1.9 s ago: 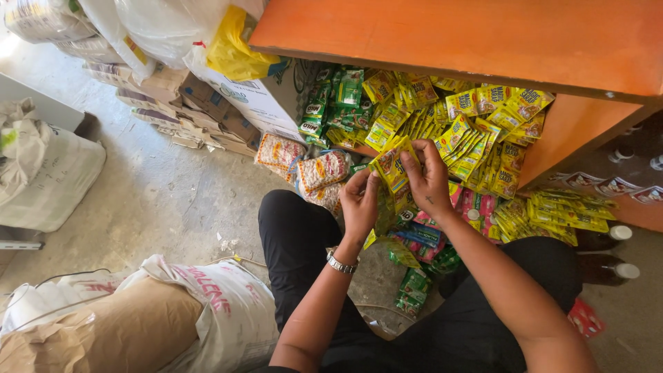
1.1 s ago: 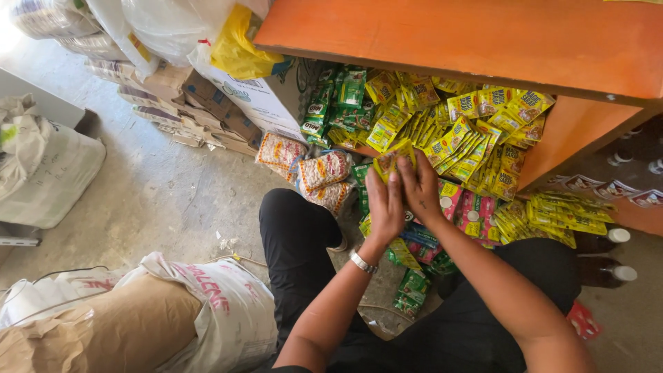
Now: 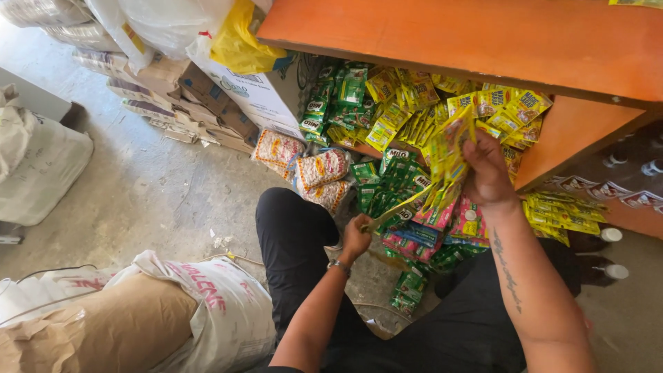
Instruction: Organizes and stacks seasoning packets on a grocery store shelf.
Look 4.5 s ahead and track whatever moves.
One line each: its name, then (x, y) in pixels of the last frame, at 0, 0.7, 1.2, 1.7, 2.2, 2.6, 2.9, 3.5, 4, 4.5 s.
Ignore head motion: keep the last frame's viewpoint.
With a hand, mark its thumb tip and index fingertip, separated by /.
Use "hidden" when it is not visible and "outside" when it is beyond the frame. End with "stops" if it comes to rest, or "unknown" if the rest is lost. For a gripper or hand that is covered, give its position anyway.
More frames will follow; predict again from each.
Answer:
yellow Magic Sarap sachet strip: (448, 155) (508, 169) (426, 138) (436, 115) (363, 157) (358, 159) (372, 101) (432, 90) (369, 140) (358, 127)
left hand: (372, 228)/(372, 222) (364, 249)/(369, 237) (385, 228)/(386, 201) (359, 166)/(363, 162) (329, 109)/(330, 108) (319, 102)/(332, 119) (350, 169)/(363, 134) (348, 111)/(358, 101) (336, 109)/(356, 113) (340, 114)/(365, 110)
right hand: (470, 144)/(450, 134) (542, 140)/(495, 148) (413, 124)/(408, 107) (430, 99)/(430, 72) (369, 140)/(379, 111) (362, 134)/(382, 120) (383, 74)/(382, 75) (439, 45)/(445, 16) (372, 111)/(374, 109) (346, 113)/(360, 114)

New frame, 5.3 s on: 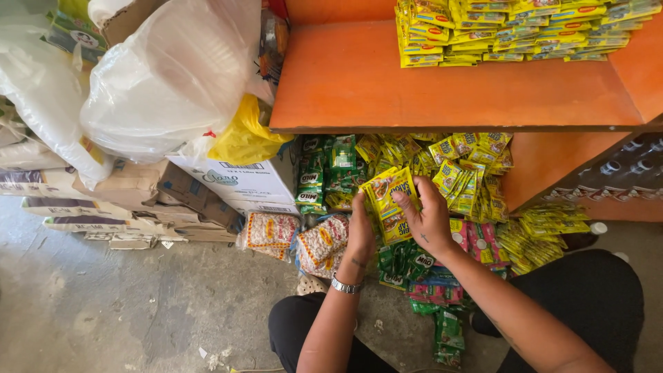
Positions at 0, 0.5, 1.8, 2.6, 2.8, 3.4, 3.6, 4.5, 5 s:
yellow Magic Sarap sachet strip: (391, 203) (385, 191) (498, 113) (428, 197) (414, 205) (394, 200) (387, 195) (355, 186) (372, 109)
left hand: (359, 194)/(382, 188) (386, 194)/(383, 183) (431, 218)/(434, 210) (373, 190)/(398, 187) (368, 188)/(399, 183) (357, 186)/(391, 178) (383, 190)/(381, 183) (346, 188)/(349, 174) (352, 107)/(350, 86)
right hand: (393, 194)/(405, 184) (392, 192)/(403, 182) (527, 109)/(509, 116) (444, 177)/(426, 175) (421, 184)/(407, 183) (390, 182)/(393, 181) (386, 178)/(401, 179) (373, 184)/(359, 160) (397, 115)/(397, 91)

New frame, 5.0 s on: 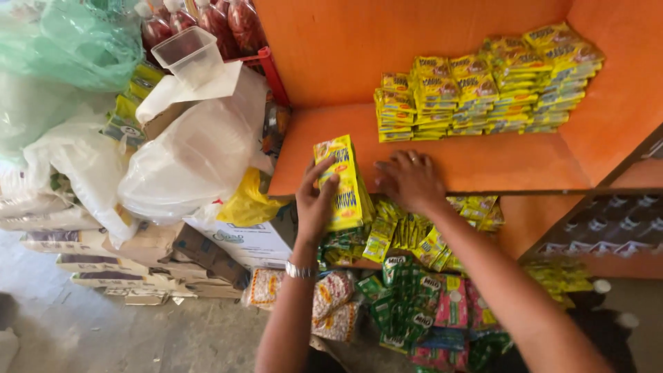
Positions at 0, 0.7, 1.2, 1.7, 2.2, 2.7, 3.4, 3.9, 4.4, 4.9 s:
yellow Magic Sarap sachet strip: (342, 182) (361, 121) (366, 116) (375, 123) stops
yellow Magic Sarap sachet strip: (429, 247) (429, 247) (429, 247) (429, 247) (429, 247) (444, 251) (428, 265) (443, 278) (466, 280) (439, 273)
left hand: (335, 178)/(334, 161) (359, 117)/(358, 104) (366, 110)/(367, 98) (357, 111)/(355, 101) (389, 249)/(393, 245) (387, 249)/(389, 243) (408, 262)/(411, 270) (430, 277)/(429, 257) (439, 309)/(439, 299) (426, 270)/(424, 268)
right hand: (379, 183)/(379, 163) (380, 182)/(384, 162) (379, 182)/(382, 163) (385, 181)/(389, 158) (412, 257)/(406, 249) (443, 269)/(448, 279) (434, 288)/(437, 296) (456, 294)/(448, 299) (470, 285)/(462, 274) (435, 278)/(442, 272)

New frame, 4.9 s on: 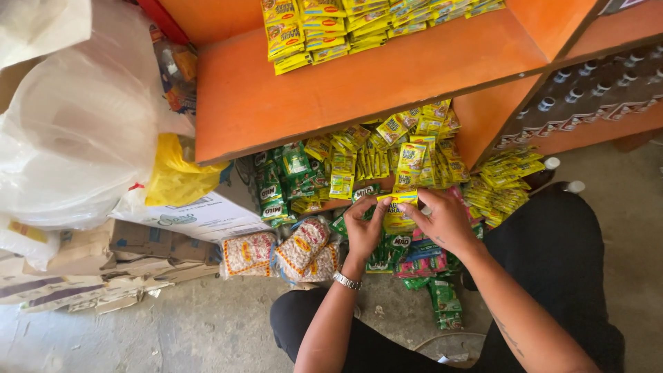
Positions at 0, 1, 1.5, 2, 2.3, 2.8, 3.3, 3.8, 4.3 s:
yellow Magic Sarap sachet strip: (401, 205) (397, 181) (449, 151) (399, 193) (386, 194) (359, 194) (348, 214) (343, 218) (355, 222)
left hand: (389, 201)/(387, 200) (405, 228)/(404, 218) (378, 204)/(380, 214) (346, 193)/(360, 193) (369, 208)/(377, 236) (343, 200)/(394, 204) (319, 193)/(350, 178) (346, 196)/(348, 186) (350, 199)/(354, 188)
right hand: (400, 207)/(406, 198) (433, 145)/(429, 127) (493, 123)/(490, 96) (425, 154)/(418, 137) (416, 140)/(416, 119) (387, 165)/(388, 136) (373, 190)/(367, 182) (359, 206)/(366, 184) (363, 210)/(356, 200)

